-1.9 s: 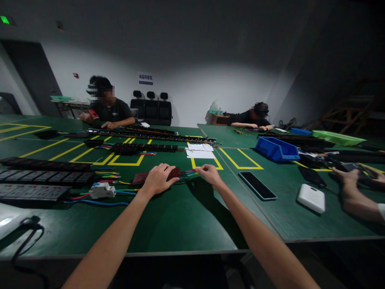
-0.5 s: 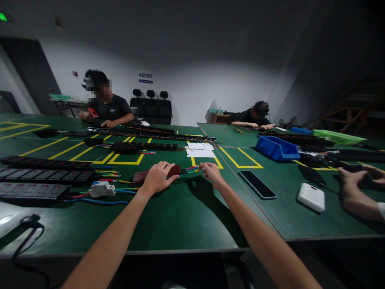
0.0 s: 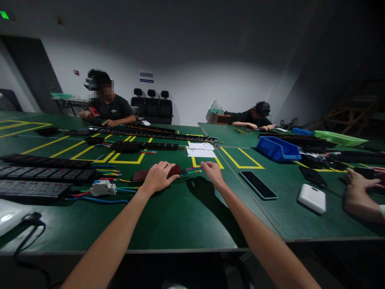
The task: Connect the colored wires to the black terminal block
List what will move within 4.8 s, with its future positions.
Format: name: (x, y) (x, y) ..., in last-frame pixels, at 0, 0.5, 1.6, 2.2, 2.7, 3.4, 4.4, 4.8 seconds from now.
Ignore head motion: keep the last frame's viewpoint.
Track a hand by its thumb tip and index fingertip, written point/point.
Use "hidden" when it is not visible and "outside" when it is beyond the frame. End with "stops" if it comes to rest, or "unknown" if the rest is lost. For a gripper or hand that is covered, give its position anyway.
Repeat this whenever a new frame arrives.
right hand: (202, 162)/(201, 169) (200, 165)/(201, 168) (199, 164)/(200, 168) (199, 163)/(201, 168) (197, 165)/(201, 170) (196, 168)/(201, 173) (199, 162)/(200, 167) (198, 162)/(201, 168)

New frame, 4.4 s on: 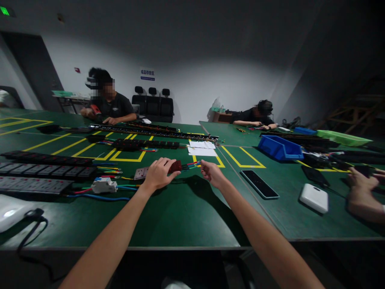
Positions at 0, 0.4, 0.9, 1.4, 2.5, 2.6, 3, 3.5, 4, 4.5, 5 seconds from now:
right hand: (200, 160)/(201, 166) (200, 160)/(202, 166) (202, 158)/(201, 163) (203, 158)/(199, 162) stops

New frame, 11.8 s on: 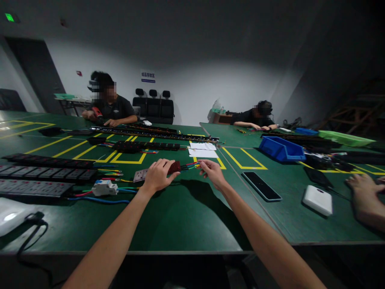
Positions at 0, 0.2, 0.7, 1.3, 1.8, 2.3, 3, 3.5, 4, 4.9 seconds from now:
right hand: (199, 162)/(197, 162) (199, 162)/(197, 159) (200, 164)/(197, 161) (199, 164)/(198, 163) (200, 164)/(200, 161) (201, 165)/(201, 161) (200, 166)/(203, 168) (202, 165)/(201, 161) stops

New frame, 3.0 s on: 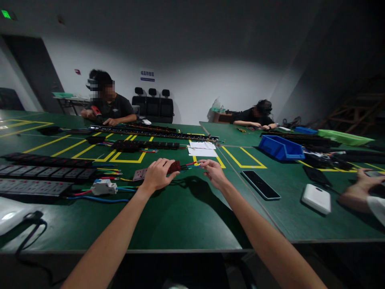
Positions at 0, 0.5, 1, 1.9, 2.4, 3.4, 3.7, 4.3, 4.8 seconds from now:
left hand: (178, 172)/(174, 161) (178, 171)/(174, 161) (178, 171)/(174, 161) (179, 172)/(174, 161) (179, 172)/(175, 162) (179, 171)/(174, 161) (179, 172)/(175, 161) (182, 179)/(179, 169) (182, 181)/(179, 170)

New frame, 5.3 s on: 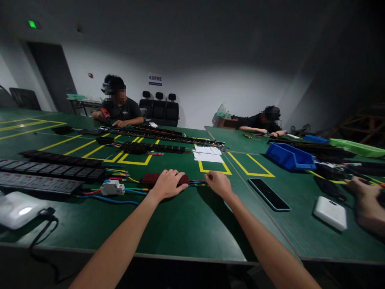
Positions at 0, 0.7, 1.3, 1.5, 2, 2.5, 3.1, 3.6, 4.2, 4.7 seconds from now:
dark red socket block with colored wires: (167, 180) (165, 180) (166, 179) (166, 179) (166, 179) (166, 179) (166, 179) (167, 172) stops
left hand: (188, 184)/(185, 175) (188, 184)/(184, 174) (187, 184)/(184, 173) (187, 184)/(184, 173) (188, 184)/(184, 173) (188, 184)/(184, 173) (189, 185)/(183, 172) (188, 176)/(181, 162) (187, 178)/(182, 162) (187, 179)/(183, 166)
right hand: (206, 175)/(208, 181) (205, 176)/(207, 181) (205, 177)/(205, 180) (204, 178)/(205, 180) (204, 178)/(204, 180) (204, 178)/(204, 180) (204, 177)/(204, 179) (208, 163)/(205, 168) (204, 169)/(203, 173) (202, 169)/(205, 174)

